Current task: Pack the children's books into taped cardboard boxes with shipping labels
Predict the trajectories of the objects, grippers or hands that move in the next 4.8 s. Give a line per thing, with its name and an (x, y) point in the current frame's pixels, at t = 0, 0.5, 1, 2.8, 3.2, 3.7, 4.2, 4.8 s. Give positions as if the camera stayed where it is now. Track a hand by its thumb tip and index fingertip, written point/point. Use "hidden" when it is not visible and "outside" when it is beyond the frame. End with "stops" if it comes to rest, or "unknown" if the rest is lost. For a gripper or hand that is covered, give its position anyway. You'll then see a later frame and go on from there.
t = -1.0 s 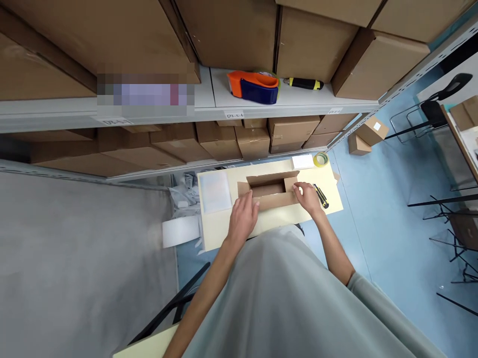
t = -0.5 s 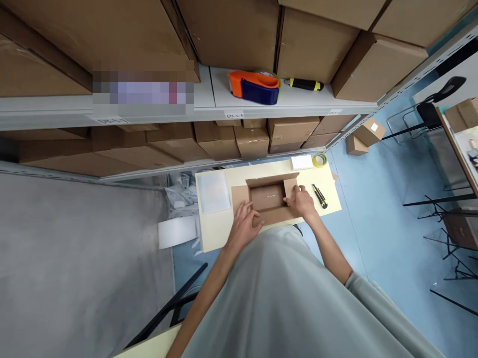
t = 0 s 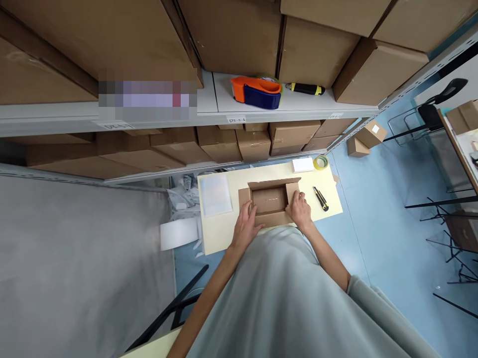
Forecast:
book wrapped in white foam: (217, 194) (217, 194) (217, 194) hidden (218, 190) (278, 198) (285, 192) (283, 200)
left hand: (263, 222)/(258, 204) (266, 221)/(248, 198) (264, 224)/(252, 191) unknown
right hand: (292, 205)/(296, 194) (295, 216)/(299, 197) (295, 215)/(299, 187) unknown

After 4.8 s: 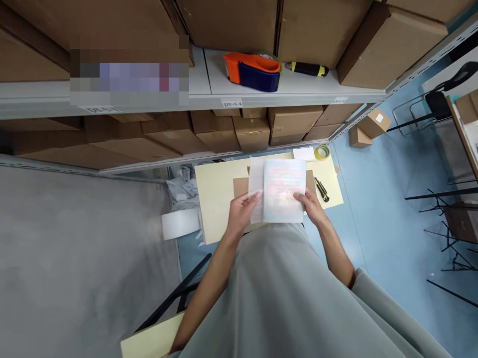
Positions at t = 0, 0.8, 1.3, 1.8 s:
book wrapped in white foam: (282, 190) (283, 186) (271, 181) (275, 187)
left hand: (260, 193)/(262, 193) (282, 201)/(274, 197) (276, 194)/(269, 192) (254, 200)/(243, 191)
right hand: (294, 193)/(290, 188) (279, 199)/(297, 179) (274, 187)/(282, 173) (277, 189)/(273, 184)

